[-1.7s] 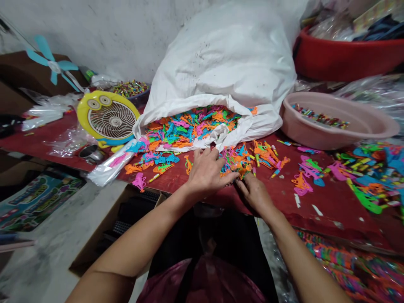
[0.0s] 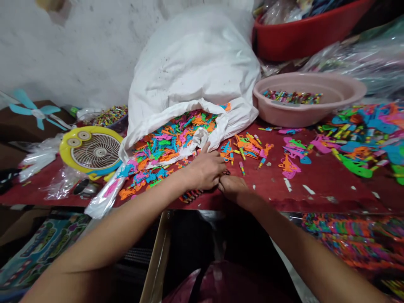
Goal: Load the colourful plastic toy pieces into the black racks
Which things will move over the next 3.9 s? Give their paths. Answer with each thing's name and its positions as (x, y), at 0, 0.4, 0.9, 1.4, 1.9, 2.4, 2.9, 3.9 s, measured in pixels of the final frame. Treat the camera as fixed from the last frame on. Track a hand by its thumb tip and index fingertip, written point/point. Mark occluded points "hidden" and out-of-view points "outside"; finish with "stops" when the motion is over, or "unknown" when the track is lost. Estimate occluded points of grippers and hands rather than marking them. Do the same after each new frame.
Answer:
black rack with colourful toy pieces: (197, 190) (195, 191) (194, 191) (202, 180) (198, 182) (196, 181) (196, 185) (190, 185)
left hand: (219, 176)/(221, 175) (215, 179)/(213, 180) (216, 177)/(215, 179) (203, 174)/(208, 161) (201, 189)/(187, 168) (201, 189)/(189, 167) (197, 187)/(193, 171) (187, 191)/(186, 180)
right hand: (218, 181)/(218, 182) (222, 180)/(214, 176) (223, 179)/(215, 177) (219, 192)/(212, 187) (211, 200)/(206, 196) (212, 201)/(206, 195) (224, 191)/(217, 186) unknown

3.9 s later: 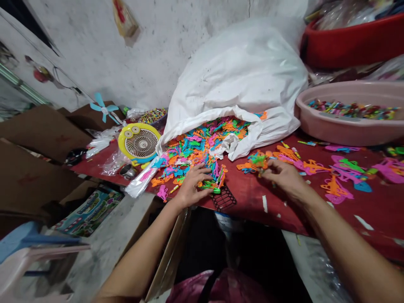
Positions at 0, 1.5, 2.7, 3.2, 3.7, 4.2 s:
black rack with colourful toy pieces: (216, 185) (201, 186) (195, 193) (192, 193) (193, 194) (196, 195)
green and orange plastic toy pieces: hidden (224, 174) (216, 183) (209, 184) (208, 173) (209, 175)
left hand: (212, 190)/(213, 180) (205, 174)/(208, 160) (204, 175)/(208, 160) (204, 174)/(208, 160) (204, 178)/(208, 161) (204, 179)/(209, 163)

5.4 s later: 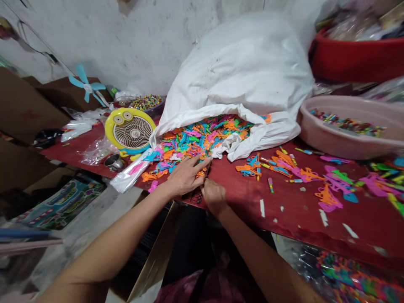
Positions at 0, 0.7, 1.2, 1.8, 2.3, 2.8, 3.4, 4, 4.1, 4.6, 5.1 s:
black rack with colourful toy pieces: (198, 185) (198, 175) (230, 179) (241, 184) (238, 187) (234, 183) (225, 177) stops
blue and orange plastic toy planes: hidden hidden hidden (296, 159) (287, 182) stops
left hand: (205, 176)/(212, 159) (190, 188)/(188, 180) (249, 218)/(257, 210) (262, 189)/(253, 159) (255, 186)/(256, 172) (237, 183)/(244, 170) (231, 171)/(237, 160) (230, 171)/(236, 160) (230, 171)/(237, 161) (229, 171)/(237, 161) (230, 166)/(235, 158)
right hand: (203, 184)/(205, 185) (254, 167)/(257, 167) unknown

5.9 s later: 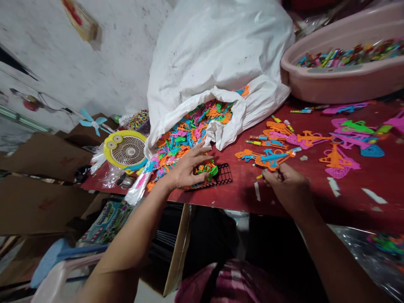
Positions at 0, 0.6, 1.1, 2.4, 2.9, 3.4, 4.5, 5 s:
black rack with colourful toy pieces: (205, 175) (202, 180) (194, 180) (205, 169) (209, 166) (210, 165) stops
blue and orange plastic toy planes: (271, 158) (271, 160) (269, 153) (263, 152) stops
left hand: (210, 175)/(216, 159) (210, 177)/(211, 168) (222, 198)/(224, 192) (196, 185)/(200, 178) (195, 179)/(200, 175) (195, 190)/(195, 186) (199, 179)/(200, 182) (201, 185)/(200, 178)
right hand: (266, 172)/(274, 180) (263, 173)/(266, 174) (258, 164)/(264, 164) (202, 220)/(196, 216) (222, 190)/(220, 184) (228, 162)/(224, 154) (222, 167)/(228, 171) (224, 168)/(227, 168)

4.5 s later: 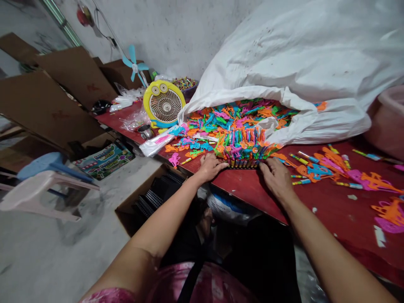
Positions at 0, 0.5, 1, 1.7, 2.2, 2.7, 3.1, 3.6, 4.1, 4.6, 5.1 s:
black rack with colourful toy pieces: (243, 157) (243, 155) (241, 156) (239, 156) (235, 157) (235, 160) stops
left hand: (226, 164)/(224, 167) (226, 170)/(226, 164) (209, 181)/(210, 171) (213, 182)/(213, 168) (214, 187)/(219, 176) (216, 195)/(221, 182) (207, 193)/(218, 182) (207, 192)/(218, 183) (205, 194)/(215, 181) (206, 189)/(215, 181) (207, 182)/(215, 179)
right hand: (261, 164)/(264, 170) (262, 165)/(263, 167) (269, 166)/(269, 156) unknown

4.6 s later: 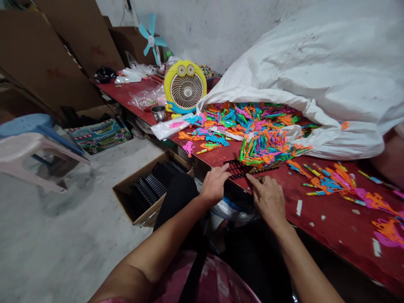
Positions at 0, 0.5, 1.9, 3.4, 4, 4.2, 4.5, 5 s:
black rack with colourful toy pieces: (256, 161) (256, 161) (257, 166) (249, 164) (256, 153) (253, 161) (253, 165) (249, 169)
blue and orange plastic toy planes: (328, 183) (328, 183) (328, 183) (306, 175) (313, 177) (300, 190) (285, 193) (267, 183)
left hand: (221, 183)/(232, 176) (224, 176)/(232, 175) (234, 201)/(246, 190) (238, 182)/(237, 191) (238, 166)/(234, 165) (241, 179)/(241, 175) (241, 181)/(242, 179) (241, 183)/(242, 186)
right hand: (253, 185)/(247, 175) (253, 185)/(247, 175) (267, 182)/(265, 177) (310, 193)/(313, 191) (291, 188)/(293, 188) (275, 185)/(275, 183) (263, 187)/(264, 180) (255, 186)/(257, 194)

